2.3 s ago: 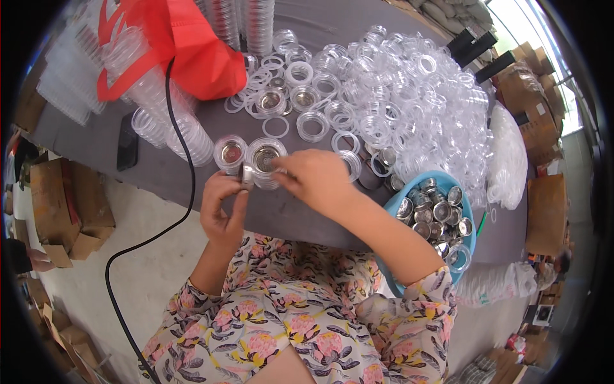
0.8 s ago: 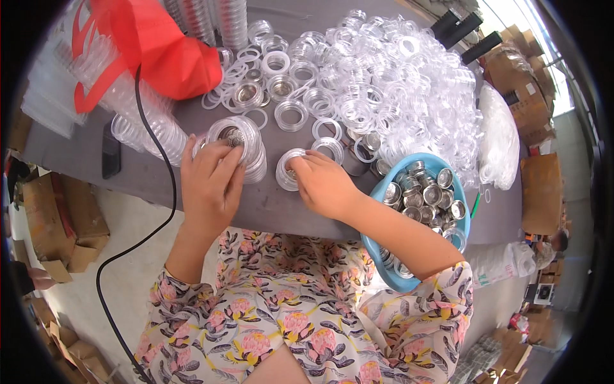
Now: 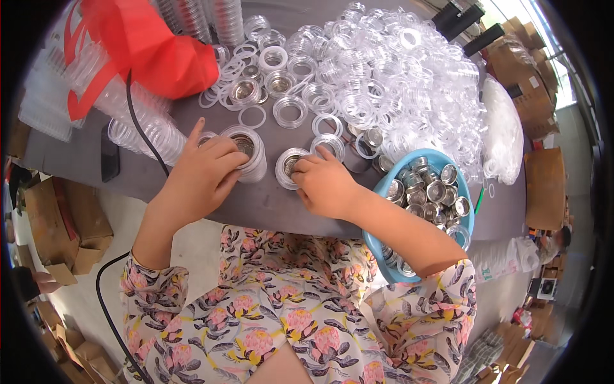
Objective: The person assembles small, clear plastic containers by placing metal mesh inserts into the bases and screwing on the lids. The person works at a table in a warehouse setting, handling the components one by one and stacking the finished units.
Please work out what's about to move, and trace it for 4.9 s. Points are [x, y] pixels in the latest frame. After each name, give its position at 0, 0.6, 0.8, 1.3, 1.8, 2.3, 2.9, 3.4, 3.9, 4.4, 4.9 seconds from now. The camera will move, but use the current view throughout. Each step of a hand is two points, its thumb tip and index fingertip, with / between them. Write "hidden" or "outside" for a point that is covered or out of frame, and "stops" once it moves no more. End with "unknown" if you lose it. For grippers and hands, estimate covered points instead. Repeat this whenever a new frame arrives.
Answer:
clear plastic lid: [292, 168] [295, 167] [296, 167] [296, 172] [280, 166] [239, 135] [240, 143] [240, 143] [240, 143] hidden hidden
clear plastic lid: hidden hidden hidden hidden [299, 179] [299, 179] [299, 179] [293, 175] [296, 183] [237, 133] [236, 138]
metal mesh insert: hidden hidden hidden hidden [398, 205] [413, 206] [376, 195] [294, 174] [294, 180] [236, 131] [236, 139]
left hand: [232, 174]/[244, 157] [295, 187]/[309, 162] [294, 183]/[311, 167] [295, 187]/[307, 173] [256, 183]/[255, 172] [232, 159]/[246, 149] [364, 215]/[373, 207] [291, 195]/[297, 182] [292, 200]/[294, 186] [232, 159]/[239, 140] [376, 236]/[374, 234]
right hand: [305, 188]/[297, 181] [403, 214]/[403, 203] [378, 238]/[377, 217] [375, 225]/[385, 218] [402, 205]/[400, 206] [403, 206]/[409, 202] [384, 214]/[388, 205] [335, 225]/[329, 197] [285, 200]/[321, 163] [288, 205]/[318, 172] [391, 254]/[394, 247]

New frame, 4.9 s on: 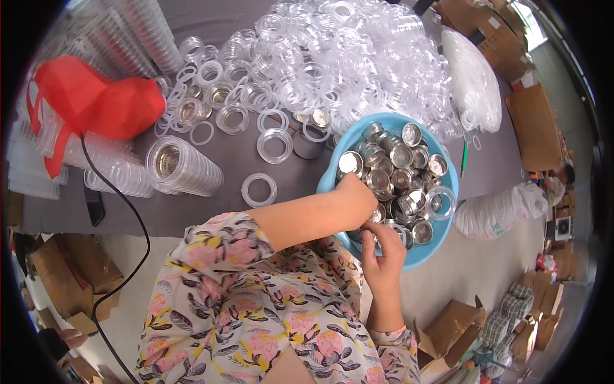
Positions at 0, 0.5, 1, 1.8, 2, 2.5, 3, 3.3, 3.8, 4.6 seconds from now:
tall stack of clear lids with mesh inserts: [184, 167] [184, 167] [184, 167] [184, 167] [184, 167] [184, 167] [184, 167] [184, 167] [184, 163] [202, 175]
clear plastic lid: [259, 190] [259, 190] [258, 188] [260, 190] [260, 190] [257, 194] [146, 145] [173, 148] hidden hidden
metal mesh insert: [375, 214] [250, 177] [258, 187] [259, 190] [260, 189] [254, 192] [144, 146] [171, 149] hidden hidden
left hand: [348, 219]/[347, 217] [249, 195]/[251, 185] [260, 208]/[263, 192] [257, 212]/[260, 198] [261, 209]/[263, 196] [251, 215]/[251, 205] [141, 166]/[137, 149] [183, 174]/[177, 160] [188, 172]/[171, 145] [241, 210]/[202, 187]
right hand: [363, 234]/[364, 227] [291, 259]/[285, 251] [267, 213]/[277, 176] [266, 210]/[275, 175] [265, 211]/[274, 176] [260, 215]/[286, 172] [264, 210]/[282, 175] [235, 214]/[250, 169] [204, 201]/[214, 145] [207, 208]/[189, 172]

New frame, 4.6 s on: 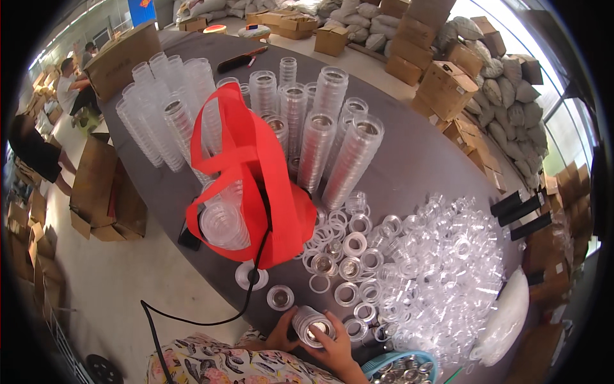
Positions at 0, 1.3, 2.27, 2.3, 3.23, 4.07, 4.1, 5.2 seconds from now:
tall stack of clear lids with mesh inserts: [312, 326] [388, 162] [368, 170] [367, 169] [359, 147] hidden hidden hidden
short stack of clear lids with mesh inserts: [280, 298] [280, 298] [280, 298] [280, 298] [280, 298] [280, 298] [280, 298] [295, 305]
left hand: [306, 340]/[294, 309] [376, 189]/[367, 167] [373, 256]/[375, 239] [372, 260]/[374, 243] [347, 299]/[353, 286] [272, 323]/[258, 302] [269, 321]/[252, 303] [270, 282]/[252, 262]
right hand: [301, 345]/[310, 327] [382, 167]/[401, 140] [353, 189]/[366, 171] [352, 189]/[365, 170] [342, 167]/[354, 149] [317, 310]/[317, 280] [304, 312]/[304, 278] [294, 319]/[297, 289]

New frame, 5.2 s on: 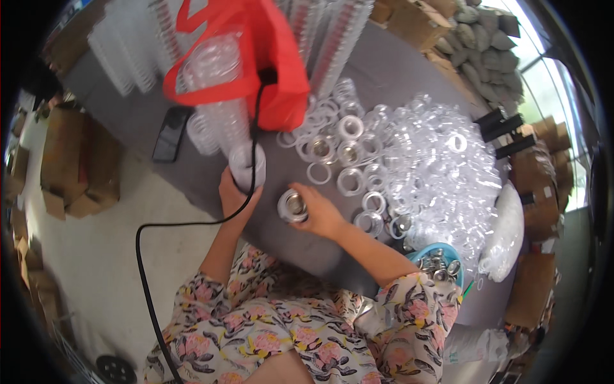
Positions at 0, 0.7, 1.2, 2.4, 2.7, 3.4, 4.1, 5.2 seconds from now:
short stack of clear lids with mesh inserts: [293, 205] [375, 41] [345, 13] hidden hidden hidden hidden hidden
stack of clear plastic rings: [247, 167] [268, 212] [276, 219] [327, 208] stops
clear plastic lid: hidden hidden hidden [339, 206] [339, 206] [339, 206] [334, 202] [298, 181]
metal mesh insert: hidden hidden hidden hidden hidden [405, 262] [338, 203] [298, 182]
metal mesh insert: hidden hidden hidden hidden hidden hidden [408, 290] [386, 237]
left hand: [259, 185]/[236, 163] [272, 231]/[256, 200] [282, 212]/[268, 181] [312, 234]/[307, 206] [396, 296]/[408, 291] [387, 271]/[396, 268] [325, 218]/[333, 211] [286, 179]/[292, 172]
right hand: [293, 225]/[292, 185] [362, 45]/[390, 37] [339, 27]/[349, 7] [420, 261]/[432, 238] [385, 301]/[400, 282] [395, 291]/[408, 289] [398, 292]/[407, 284] [386, 249]/[400, 226]

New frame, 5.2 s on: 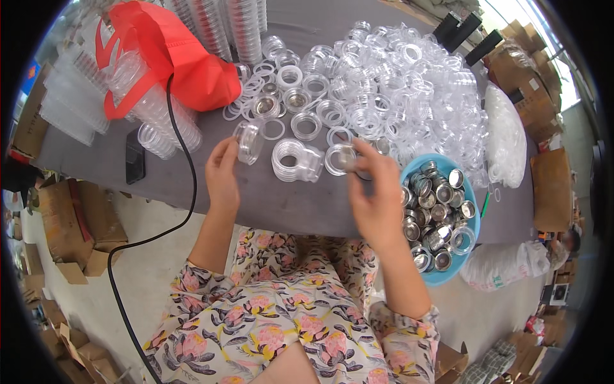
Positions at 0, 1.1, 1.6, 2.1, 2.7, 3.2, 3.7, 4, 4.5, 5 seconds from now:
clear plastic lid: [248, 142] [243, 163] [243, 163] [243, 163] [243, 163] [243, 163] [243, 163] [243, 163] [243, 163] hidden
clear plastic lid: [308, 164] [296, 201] [242, 166] [253, 175] [286, 191] [302, 194] [302, 194] [294, 192] [292, 195] [242, 163]
metal mesh insert: [247, 142] [244, 164] [244, 164] [244, 164] [244, 164] [244, 164] [244, 164] [244, 164] [244, 164] hidden
metal mesh insert: [346, 159] [312, 150] [289, 154] stops
metal mesh insert: hidden hidden hidden hidden hidden [407, 196] [412, 197] [291, 190] [292, 194] [240, 162]
left hand: [235, 145]/[240, 137] [298, 204]/[290, 193] [250, 178]/[243, 171] [266, 198]/[262, 185] [296, 213]/[300, 200] [396, 224]/[408, 214] [399, 213]/[407, 206] [288, 208]/[290, 198] [287, 211]/[292, 204] [243, 179]/[246, 165]
right hand: [356, 175]/[357, 141] [318, 161]/[319, 135] [295, 166]/[291, 158] [288, 160]/[292, 159] [297, 172]/[293, 158] [388, 235]/[393, 213] [395, 226]/[399, 222] [409, 216]/[412, 215] [406, 216]/[408, 214] [404, 222]/[405, 218]

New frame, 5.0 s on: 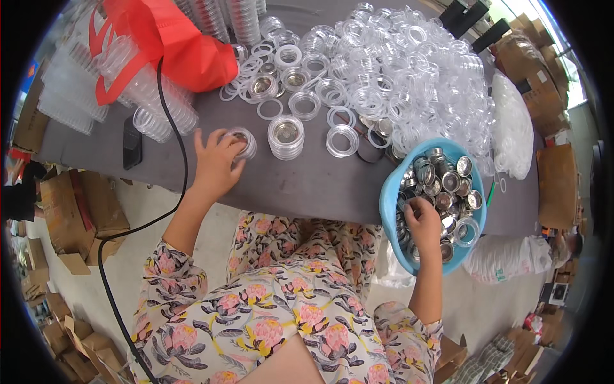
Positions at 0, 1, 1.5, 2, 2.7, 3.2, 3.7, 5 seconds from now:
stack of clear plastic rings: [286, 138] [286, 138] [286, 138] [286, 138] [286, 138] [286, 138] [286, 138] [283, 151]
clear plastic lid: [286, 132] [286, 133] [286, 132] [241, 123] [236, 140] [236, 140] hidden hidden
clear plastic lid: hidden hidden hidden [282, 143] [283, 142] [275, 127] [235, 137] [230, 140]
metal mesh insert: [286, 132] [285, 133] [286, 132] [238, 121] [235, 141] hidden hidden hidden
metal mesh insert: [407, 208] [309, 125] [306, 127] [308, 129] [283, 140] [275, 127] [234, 135] [229, 140]
metal mesh insert: hidden hidden hidden hidden hidden hidden [403, 203] [284, 147]
left hand: [240, 161]/[242, 146] [297, 144]/[282, 110] [297, 144]/[285, 112] [252, 131]/[237, 97] [285, 167]/[294, 145] [271, 132]/[274, 122] [236, 152]/[240, 136] [285, 165]/[286, 156]
right hand: [407, 208]/[408, 204] [310, 132]/[309, 129] [310, 137]/[308, 131] [307, 142]/[308, 137] [310, 160]/[307, 147] [393, 219]/[402, 204] [408, 199]/[406, 203] [284, 171]/[306, 137]

